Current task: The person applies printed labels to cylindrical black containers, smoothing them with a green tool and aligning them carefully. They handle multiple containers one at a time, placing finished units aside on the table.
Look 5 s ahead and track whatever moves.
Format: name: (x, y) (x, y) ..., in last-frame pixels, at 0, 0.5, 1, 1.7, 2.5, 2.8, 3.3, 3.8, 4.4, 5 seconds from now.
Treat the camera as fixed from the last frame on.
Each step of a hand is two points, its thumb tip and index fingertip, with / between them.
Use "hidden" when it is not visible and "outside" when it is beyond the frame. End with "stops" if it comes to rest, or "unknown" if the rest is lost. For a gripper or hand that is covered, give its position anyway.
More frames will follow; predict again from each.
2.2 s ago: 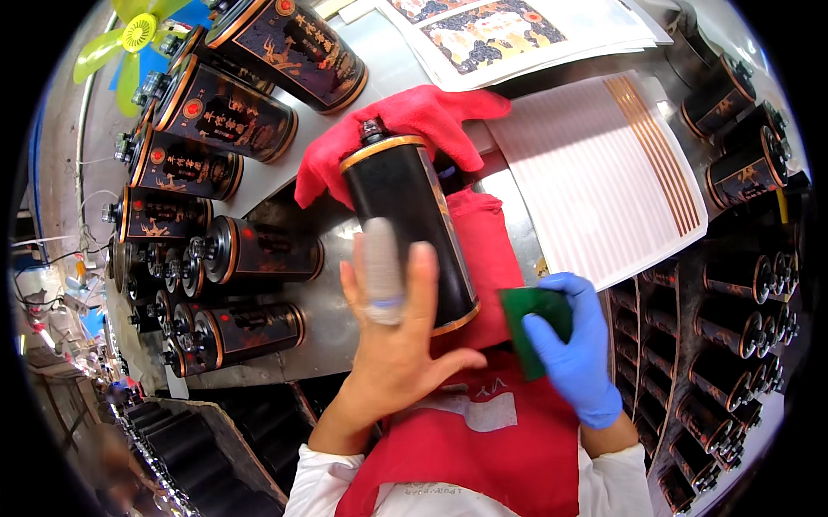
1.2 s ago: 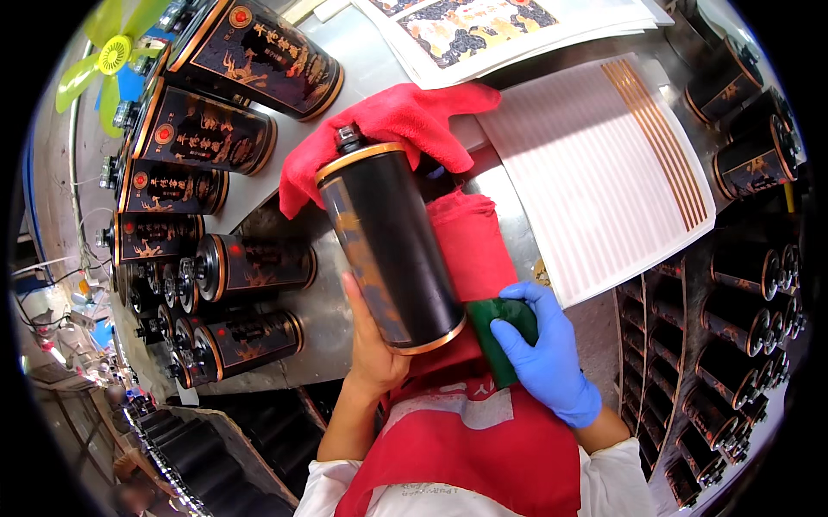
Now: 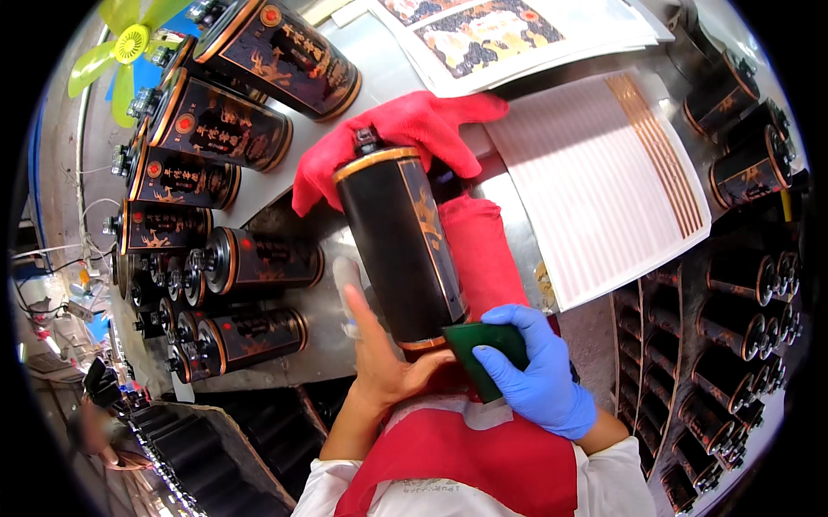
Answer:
black bottle with label and gold bands: (399, 247) (395, 245) (413, 286) (663, 503) (666, 507) outside hidden hidden hidden hidden
green smoothing scraper: (483, 355) (468, 173) (424, 162) (649, 505) (661, 515) (646, 506) hidden hidden hidden (553, 268)
black bottle without gold bands: hidden hidden hidden hidden hidden hidden (118, 460) (118, 460) (148, 369) (169, 328)
left hand: (446, 337)/(364, 275) (417, 341)/(344, 293) (271, 361)/(247, 305) (330, 368)/(380, 321) (631, 378)/(641, 366) (583, 468)/(615, 450) (511, 436)/(569, 412) (357, 404)/(350, 380) (104, 343)/(97, 344) (147, 324)/(143, 328)
right hand: (486, 344)/(496, 308) (413, 115)/(424, 125) (339, 180)/(366, 162) (681, 491)/(675, 491) outside (672, 491)/(677, 478) (541, 380)/(536, 377) (445, 326)/(439, 320) (349, 266)/(352, 261) (494, 206)/(510, 215)

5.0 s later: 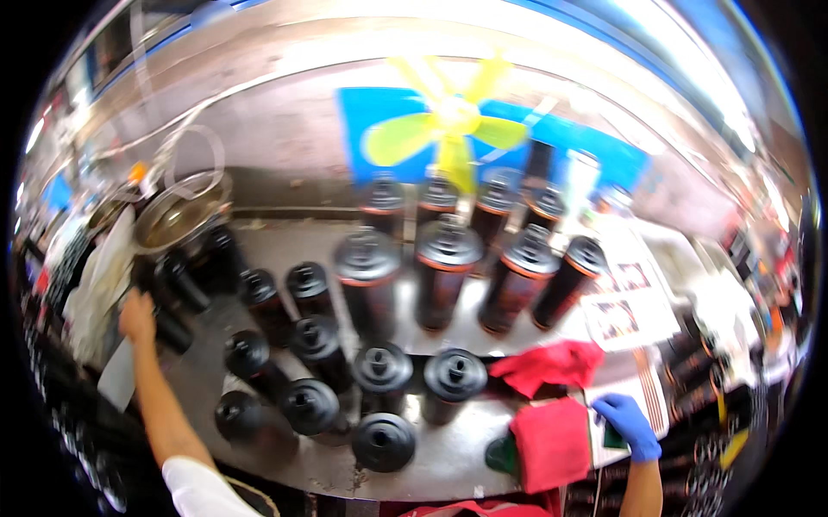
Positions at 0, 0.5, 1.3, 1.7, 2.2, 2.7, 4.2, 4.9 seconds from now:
green smoothing scraper: (613, 436) (652, 442) (592, 441) (625, 381) (680, 407) (610, 435) (598, 475) (599, 467)
black bottle without gold bands: (168, 328) (177, 314) (566, 412) (564, 414) (583, 407) (578, 389) (568, 412) (569, 413)
printed decorative label: (613, 318) (613, 318) (613, 318) (616, 330) (666, 401) (587, 427) (574, 414) (573, 416)
left hand: (145, 295)/(134, 291) (54, 187)/(50, 180) (574, 423)/(540, 386) (578, 426)/(543, 390) (589, 423)/(570, 386) (563, 407)/(562, 401) (568, 437)/(553, 399) (570, 426)/(545, 385)
right hand: (596, 406)/(594, 413) (641, 411)/(631, 412) (578, 413)/(576, 397) (634, 339)/(625, 350) (659, 410)/(664, 398) (596, 403)/(592, 397) (578, 452)/(579, 451) (579, 448)/(578, 446)

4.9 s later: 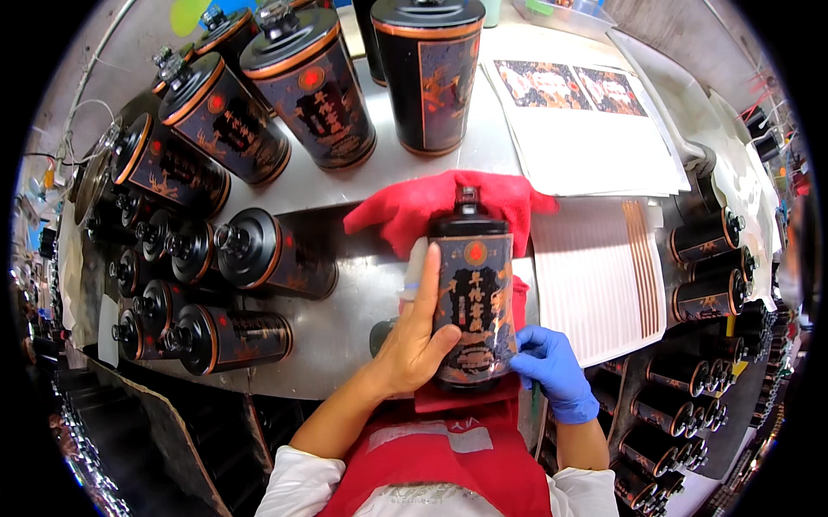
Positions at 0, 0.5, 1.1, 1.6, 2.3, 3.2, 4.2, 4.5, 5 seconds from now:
green smoothing scraper: (534, 393) (532, 314) (539, 317) (540, 350) (536, 369) (566, 304) (520, 284) (533, 284) (523, 307)
green smoothing scraper: (382, 337) (382, 337) (382, 337) (382, 337) hidden hidden (423, 277) (391, 287) (402, 314)
left hand: (460, 329)/(426, 248) (430, 255)/(426, 240) (431, 241)/(429, 240) (437, 288)/(418, 236) (453, 297)/(428, 227) (429, 350)/(404, 292) (425, 256)/(412, 239) (400, 275)/(390, 261) (399, 305)/(384, 289)
right hand: (506, 353)/(508, 347) (512, 252)/(510, 262) (515, 249)/(515, 254) (519, 292)/(530, 244) (495, 360)/(503, 262) (557, 301)/(552, 275) (524, 263)/(530, 241) (531, 269)/(538, 250) (527, 294)/(536, 273)

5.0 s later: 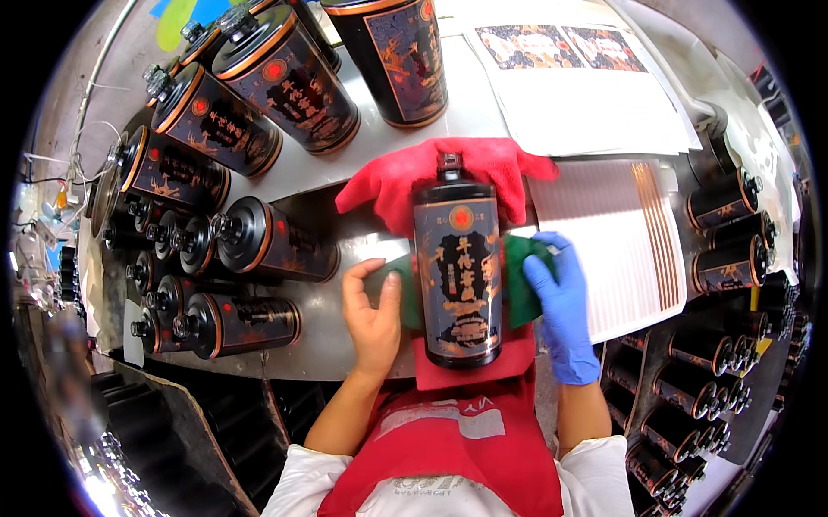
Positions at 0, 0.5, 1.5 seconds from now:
green smoothing scraper: (524, 278) (515, 290) (492, 340)
green smoothing scraper: (399, 291) (395, 310) (376, 316)
left hand: (394, 282)/(379, 267) (387, 299)/(375, 284) (415, 345)/(416, 331)
right hand: (527, 264)/(536, 242) (517, 279)/(526, 253) (501, 340)/(507, 333)

